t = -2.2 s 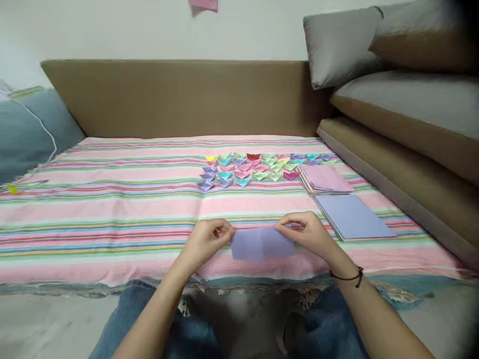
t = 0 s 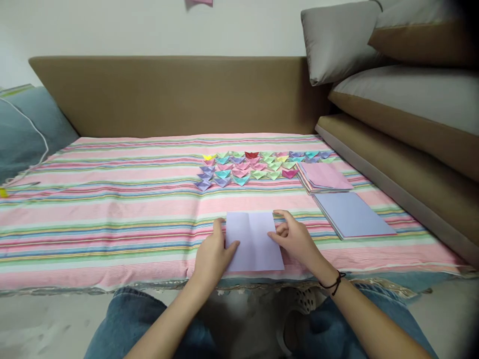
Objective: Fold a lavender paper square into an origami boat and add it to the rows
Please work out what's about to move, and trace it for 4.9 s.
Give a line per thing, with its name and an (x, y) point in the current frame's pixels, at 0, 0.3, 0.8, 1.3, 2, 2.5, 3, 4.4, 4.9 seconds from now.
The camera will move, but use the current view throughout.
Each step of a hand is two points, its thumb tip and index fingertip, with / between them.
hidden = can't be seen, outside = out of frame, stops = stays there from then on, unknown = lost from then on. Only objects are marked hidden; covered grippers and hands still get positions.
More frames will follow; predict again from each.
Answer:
lavender paper square: (253, 240) (253, 241) (254, 239) (254, 232) stops
left hand: (237, 241)/(228, 223) (236, 246)/(251, 240) (217, 251)/(237, 239) (237, 238)/(229, 248) (271, 276)/(262, 237) (270, 274)/(262, 237) (271, 276)/(262, 237) (252, 280)/(257, 244) (234, 267)/(237, 247)
right hand: (270, 233)/(272, 216) (272, 237)/(254, 236) (282, 270)/(271, 240) (274, 237)/(280, 248) (269, 230)/(276, 241) (268, 229)/(276, 229) (267, 232)/(260, 230) (286, 250)/(274, 247) (287, 249)/(275, 248)

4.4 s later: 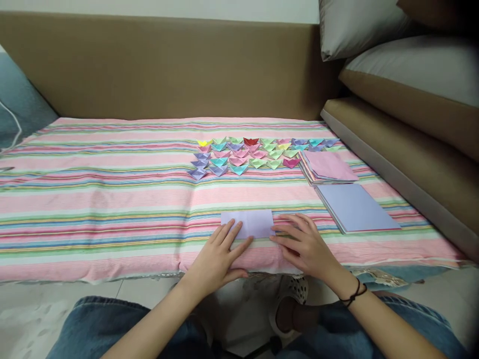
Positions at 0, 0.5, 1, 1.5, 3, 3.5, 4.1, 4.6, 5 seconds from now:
lavender paper square: (247, 223) (247, 223) (245, 225) (246, 233) (248, 252) (272, 216) (247, 218) (248, 231) (246, 236)
left hand: (246, 274)/(253, 238) (228, 261)/(231, 241) (237, 245)/(233, 231) (245, 235)/(246, 236) (242, 236)/(238, 241) (217, 220)/(216, 228) (240, 227)/(233, 219) (244, 233)/(237, 223) (246, 237)/(240, 226)
right hand: (284, 244)/(271, 241) (284, 243)/(272, 242) (254, 242)/(249, 232) (252, 231)/(249, 237) (255, 229)/(264, 235) (290, 203)/(296, 211) (269, 212)/(274, 211) (258, 226)/(261, 209) (251, 232)/(255, 218)

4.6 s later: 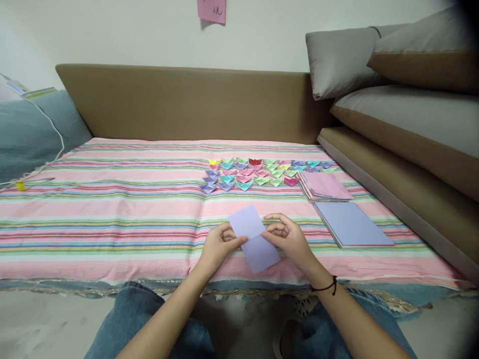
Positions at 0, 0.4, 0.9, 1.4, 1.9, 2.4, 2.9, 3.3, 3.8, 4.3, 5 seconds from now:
lavender paper square: (254, 238) (253, 242) (253, 244) (254, 244) (258, 248) (264, 308) (266, 305) (268, 302) (276, 296) (264, 293) (237, 259)
left hand: (250, 239)/(244, 231) (253, 242)/(247, 234) (251, 243)/(246, 231) (251, 242)/(245, 232) (251, 246)/(247, 229) (261, 281)/(259, 288) (259, 280)/(257, 286) (256, 276)/(254, 283) (240, 257)/(237, 265) (258, 276)/(252, 280) (231, 247)/(225, 252)
right hand: (263, 233)/(265, 220) (257, 239)/(260, 228) (258, 238)/(260, 228) (262, 235)/(267, 223) (266, 236)/(272, 217) (260, 294)/(253, 263) (260, 289)/(256, 262) (263, 286)/(261, 258) (273, 281)/(267, 253) (261, 278)/(260, 252) (281, 238)/(286, 223)

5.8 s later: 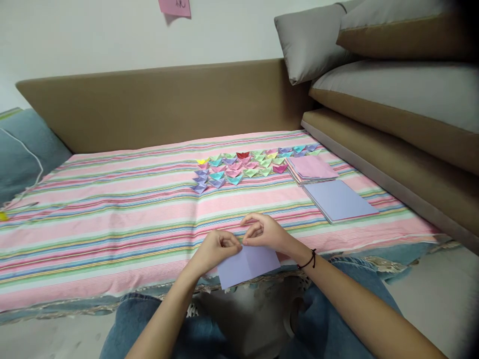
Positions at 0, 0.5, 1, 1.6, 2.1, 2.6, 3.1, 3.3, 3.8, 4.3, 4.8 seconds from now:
lavender paper square: (249, 264) (249, 264) (240, 255) (244, 259) (260, 235) (242, 221) (239, 218) (240, 220) (240, 217) (244, 223) (236, 224)
left hand: (242, 248)/(240, 253) (246, 246)/(242, 251) (236, 240)/(234, 245) (243, 241)/(240, 247) (225, 236)/(223, 240) (238, 228)/(238, 226) (231, 225)/(221, 211) (232, 226)/(230, 217) (233, 226)/(223, 207) (229, 227)/(232, 222) (229, 230)/(233, 221)
right hand: (245, 244)/(241, 227) (246, 244)/(244, 218) (262, 225)/(262, 202) (244, 240)/(244, 214) (264, 218)/(266, 197) (252, 219)/(257, 207) (250, 224)/(249, 210) (250, 223)/(250, 213) (251, 222)/(253, 204) (256, 221)/(254, 221) (258, 223)/(257, 200)

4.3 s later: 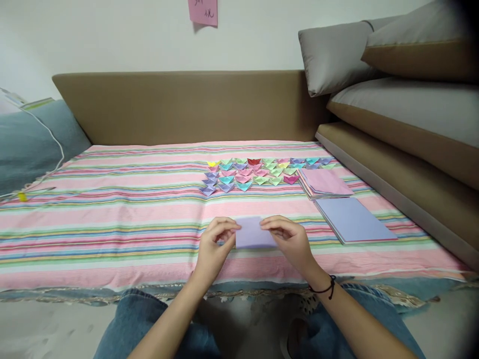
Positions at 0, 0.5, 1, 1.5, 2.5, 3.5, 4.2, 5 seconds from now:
lavender paper square: (253, 232) (245, 233) (254, 236) (254, 236) (245, 239) (252, 249) (247, 233) (247, 235)
left hand: (237, 234)/(241, 230) (238, 238)/(243, 229) (235, 236)/(241, 232) (237, 236)/(241, 233) (247, 232)/(233, 229) (247, 256)/(253, 249) (233, 248)/(234, 250) unknown
right hand: (265, 231)/(263, 231) (268, 234)/(270, 210) (270, 233)/(266, 232) (270, 235)/(266, 231) (242, 245)/(246, 223) (261, 256)/(252, 247) (275, 245)/(269, 245) (264, 232)/(273, 238)

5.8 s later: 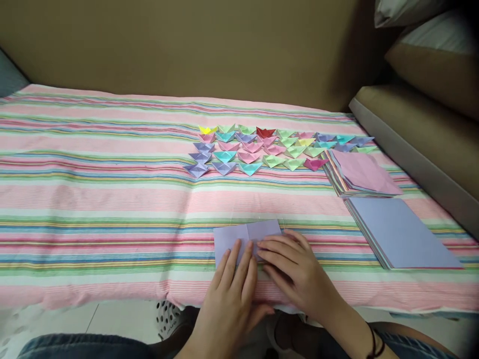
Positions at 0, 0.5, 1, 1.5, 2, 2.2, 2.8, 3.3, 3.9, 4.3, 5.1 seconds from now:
lavender paper square: (248, 244) (249, 240) (249, 241) (249, 240) (251, 242) (246, 241) (245, 246) (244, 250) (263, 324) (252, 321) (267, 317)
left hand: (274, 307)/(257, 256) (248, 303)/(254, 264) (252, 318)/(253, 262) (248, 315)/(255, 263) (246, 312)/(257, 262) (247, 313)/(256, 262) (227, 307)/(228, 274) (223, 291)/(214, 246) (261, 310)/(253, 278) (250, 300)/(243, 291) (237, 301)/(232, 273)
right hand: (268, 263)/(257, 258) (272, 281)/(255, 266) (272, 285)/(255, 264) (290, 279)/(274, 261) (289, 258)/(269, 242) (261, 256)/(242, 244) (263, 258)/(244, 245) (267, 266)/(259, 264) (263, 293)/(261, 297) (271, 286)/(269, 290) (292, 279)/(290, 282)

